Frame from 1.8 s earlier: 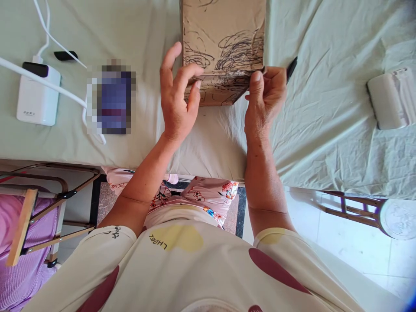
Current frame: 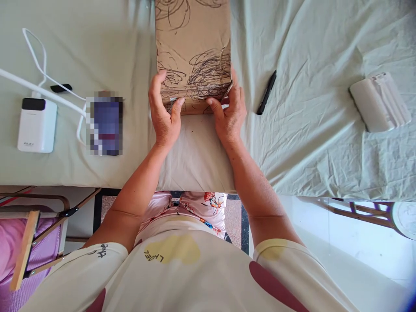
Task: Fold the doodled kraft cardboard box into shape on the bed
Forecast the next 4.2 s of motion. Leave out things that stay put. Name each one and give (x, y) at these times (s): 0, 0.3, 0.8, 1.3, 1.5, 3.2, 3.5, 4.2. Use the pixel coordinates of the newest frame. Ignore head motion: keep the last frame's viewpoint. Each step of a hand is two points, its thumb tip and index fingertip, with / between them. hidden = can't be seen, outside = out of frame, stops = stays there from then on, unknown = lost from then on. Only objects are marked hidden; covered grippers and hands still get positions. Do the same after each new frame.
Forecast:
black marker pen: (266, 93) (266, 93) (274, 84) (282, 75) (264, 77) (245, 85) stops
left hand: (180, 101)/(160, 73) (177, 99)/(162, 68) (177, 101)/(173, 72) stops
right hand: (207, 96)/(224, 67) (215, 96)/(220, 76) (263, 84)/(255, 78) (255, 90)/(285, 64) (245, 108)/(254, 92) (232, 96)/(238, 87) (232, 99)/(236, 87) (233, 99)/(237, 87)

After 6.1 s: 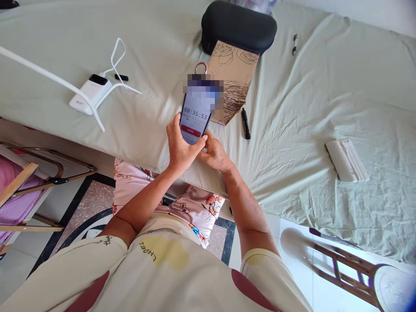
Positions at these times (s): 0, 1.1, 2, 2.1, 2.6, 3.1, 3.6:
doodled kraft cardboard box: (232, 80) (232, 80) (210, 69) (220, 75) (227, 76) (230, 82) (225, 81)
smartphone with lit screen: (197, 113) (139, 112) stops
left hand: (203, 136)/(181, 111) (180, 125)/(172, 104) (199, 103)/(192, 75) (200, 106)/(197, 76) (210, 115)/(207, 84) (209, 115)/(205, 81) (208, 113)/(205, 86)
right hand: (189, 148)/(191, 133) (227, 126)/(244, 111) (215, 124)/(223, 111) (210, 127)/(215, 122) (213, 126)/(233, 107) (220, 125)/(242, 102) (215, 125)/(229, 102)

